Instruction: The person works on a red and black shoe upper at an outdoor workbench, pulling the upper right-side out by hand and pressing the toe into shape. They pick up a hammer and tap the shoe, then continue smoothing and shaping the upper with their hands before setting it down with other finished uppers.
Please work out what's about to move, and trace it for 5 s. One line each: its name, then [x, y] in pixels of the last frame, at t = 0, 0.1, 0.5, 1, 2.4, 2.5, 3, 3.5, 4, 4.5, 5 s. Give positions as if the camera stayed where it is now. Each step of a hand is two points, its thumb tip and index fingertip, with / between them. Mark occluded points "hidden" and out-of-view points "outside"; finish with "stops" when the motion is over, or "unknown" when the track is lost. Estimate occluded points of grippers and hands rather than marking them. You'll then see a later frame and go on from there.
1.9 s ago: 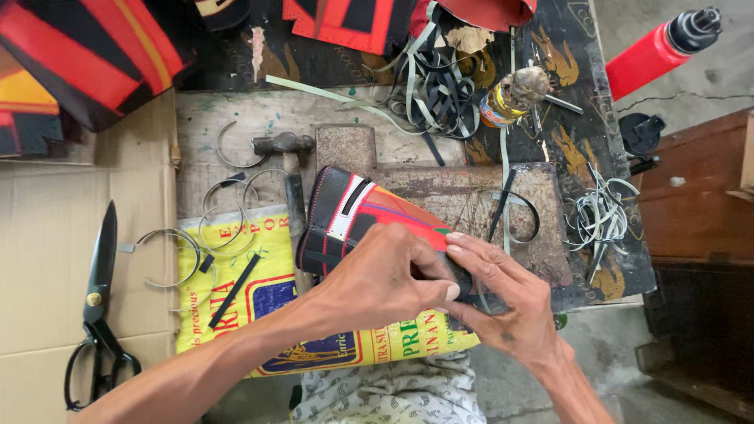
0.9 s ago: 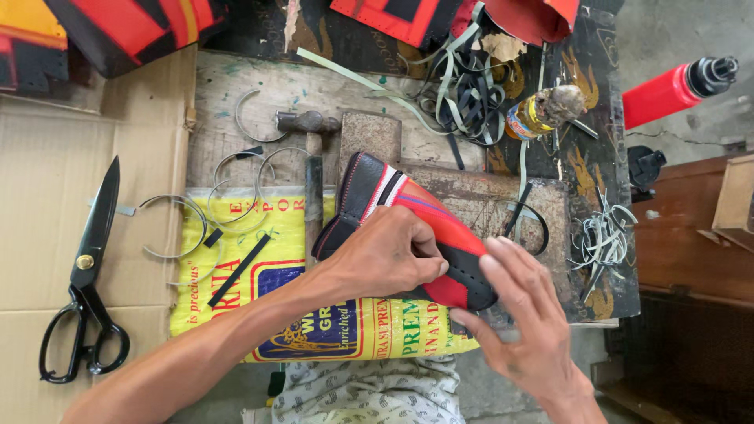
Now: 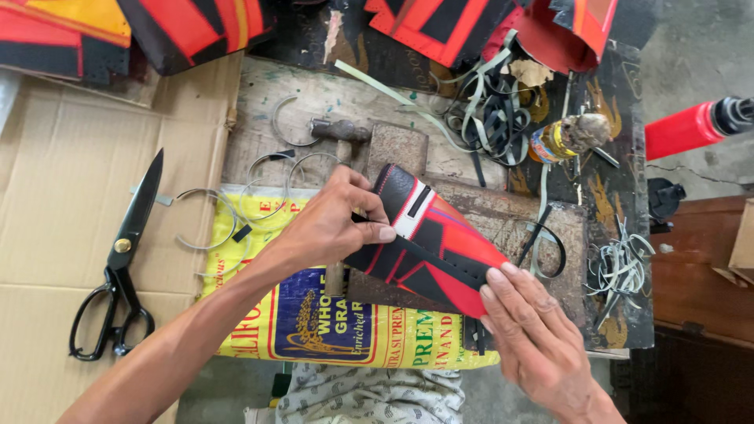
red and black patchwork shoe upper: [430, 245] [431, 244] [456, 253] [456, 249] [448, 255] [448, 255] [439, 255] [440, 262] [442, 257] [442, 252] [445, 251]
left hand: [391, 239]/[383, 227] [391, 240]/[384, 231] [421, 249]/[411, 247] [421, 250]/[411, 248] [416, 268]/[411, 258] [417, 266]/[412, 254] [413, 260]/[407, 252] [412, 263]/[407, 256] [413, 259]/[407, 253] [397, 243]/[397, 244] [398, 241]/[397, 243]
right hand: [485, 317]/[484, 288] [490, 318]/[490, 290] [520, 320]/[516, 293] [507, 318]/[500, 279] [493, 325]/[465, 274] [495, 325]/[468, 275] [495, 324]/[472, 282] [482, 331]/[459, 282] [461, 318]/[432, 264] [469, 318]/[439, 263] [475, 319]/[444, 263]

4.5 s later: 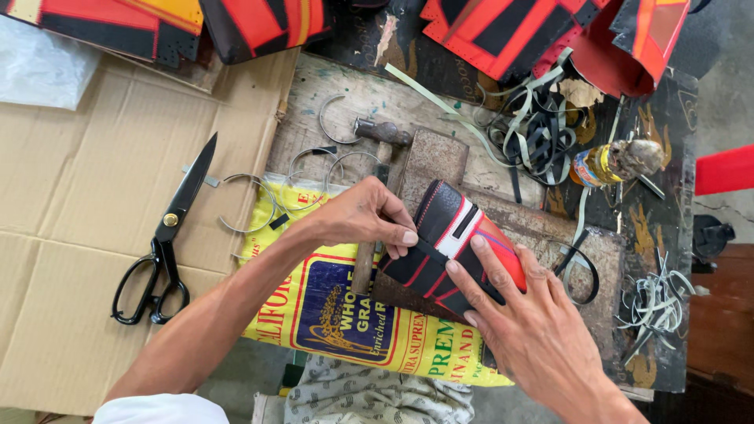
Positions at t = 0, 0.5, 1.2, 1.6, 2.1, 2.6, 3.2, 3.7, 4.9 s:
red and black patchwork shoe upper: [455, 253] [458, 252] [456, 251] [456, 253] [457, 251] [455, 250] [457, 249] [458, 247] [489, 222]
left hand: [413, 239]/[413, 240] [414, 237]/[413, 239] [412, 238]/[407, 240] [402, 195]/[394, 185] [431, 246]/[437, 195] [447, 261]/[461, 213] [436, 246]/[445, 207] [421, 227]/[431, 203] [265, 204]/[264, 205]
right hand: [473, 319]/[450, 262] [478, 321]/[455, 263] [478, 321]/[453, 262] [478, 320]/[453, 262] [479, 318]/[455, 262] [477, 313]/[454, 258] [490, 315]/[483, 271] [501, 312]/[504, 274] [474, 271]/[550, 202]

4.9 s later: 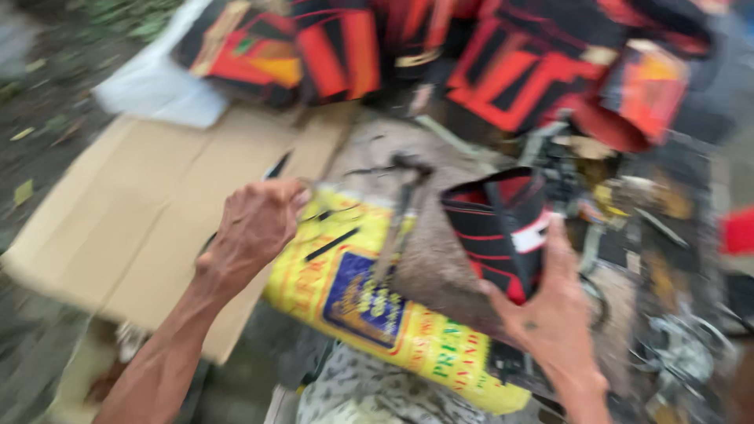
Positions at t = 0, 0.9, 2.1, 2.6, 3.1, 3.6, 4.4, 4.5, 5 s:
red and black patchwork shoe upper: [501, 233] [502, 227] [520, 222] [519, 222] [518, 221] [517, 221] stops
large black-handled scissors: [245, 210] [261, 195] [401, 212] [403, 214] [403, 216] [399, 219] [292, 179] [243, 184] [231, 200]
left hand: [302, 195]/[301, 198] [258, 259]/[262, 249] [350, 254]/[362, 215] [351, 254]/[363, 217] [351, 259]/[360, 227] [344, 259]/[364, 238] [277, 229]/[274, 223] [241, 230]/[226, 225] [311, 199]/[315, 172]
right hand: [485, 283]/[561, 216] [505, 278]/[556, 204] [508, 275]/[567, 203] stops

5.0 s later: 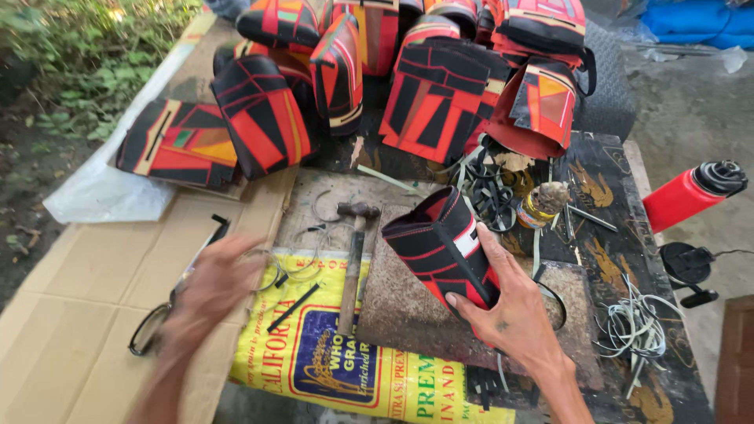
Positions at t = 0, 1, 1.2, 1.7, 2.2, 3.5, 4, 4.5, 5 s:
red and black patchwork shoe upper: [443, 250] [464, 264] [457, 268] [456, 262] [449, 262] [394, 312] [405, 303] [421, 292] [443, 276]
long metal needle with black lace: [550, 170] [550, 170] [550, 170] [550, 170] [550, 170] [550, 170] [565, 170] [601, 184] [605, 222]
left hand: [261, 270]/[261, 242] [457, 304]/[474, 287] [460, 293]/[472, 235] [315, 253]/[315, 245] [445, 315]/[458, 274] [400, 367]/[400, 363] unknown
right hand: [452, 297]/[483, 223] [463, 318]/[479, 276] [459, 300]/[466, 266] [468, 299]/[470, 272] [465, 310]/[465, 284] [576, 220]/[585, 218] [547, 194]/[553, 193] [591, 195]/[588, 195] [575, 263]/[584, 241]

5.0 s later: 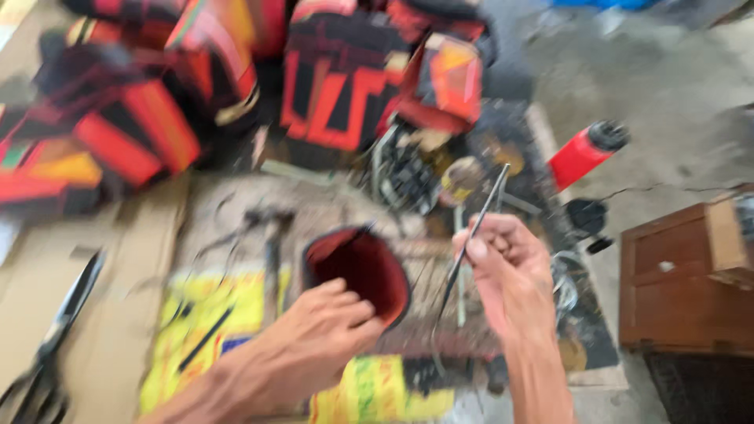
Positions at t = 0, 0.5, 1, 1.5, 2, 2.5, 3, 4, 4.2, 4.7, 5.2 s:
red and black patchwork shoe upper: [356, 277] [347, 286] [343, 277] [347, 291] [357, 306] [367, 317] [351, 322] [333, 333] [321, 329] [372, 355] [365, 362]
long metal needle with black lace: [481, 220] [419, 287] [342, 254] [340, 263] [335, 275] [387, 328] hidden hidden hidden hidden hidden
left hand: [341, 363]/[360, 344] [363, 317]/[357, 290] [367, 286]/[350, 280] [331, 263]/[330, 250] [329, 296]/[332, 247] [360, 351]/[357, 345] [357, 377]/[346, 367] [346, 367]/[336, 360] [337, 348]/[327, 343] [378, 375]/[370, 364] [371, 403]/[365, 388]
right hand: [479, 244]/[485, 221] [378, 300]/[384, 273] [372, 304]/[359, 264] [371, 279]/[396, 205] [402, 310]/[389, 263] [408, 317]/[413, 286] [392, 311]/[394, 286] [371, 312]/[368, 288] [356, 305]/[354, 285] [423, 358]/[430, 323] [414, 369]/[425, 334]

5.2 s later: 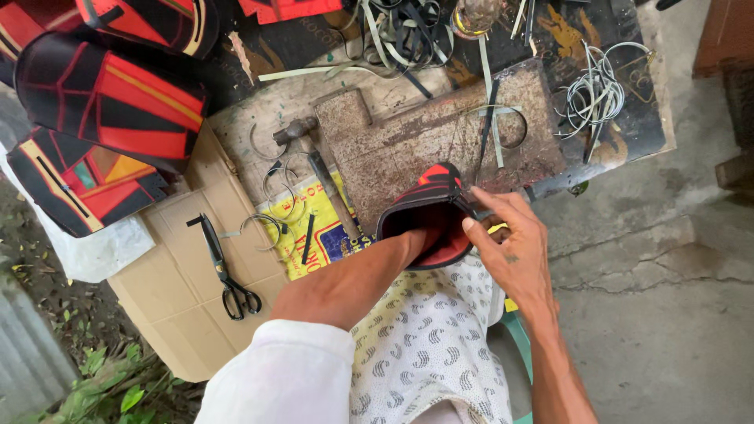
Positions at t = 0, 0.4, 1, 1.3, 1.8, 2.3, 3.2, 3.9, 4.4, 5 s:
left hand: [442, 241]/[435, 231] [434, 226]/[426, 214] [430, 202]/[422, 191] [429, 192]/[421, 179] [432, 187]/[423, 174] [431, 194]/[422, 180] [430, 196]/[423, 181] stops
right hand: [470, 223]/[474, 192] [461, 205]/[460, 185] [465, 197]/[465, 180] [470, 196]/[473, 178] [471, 197]/[475, 178] [471, 200]/[474, 179] stops

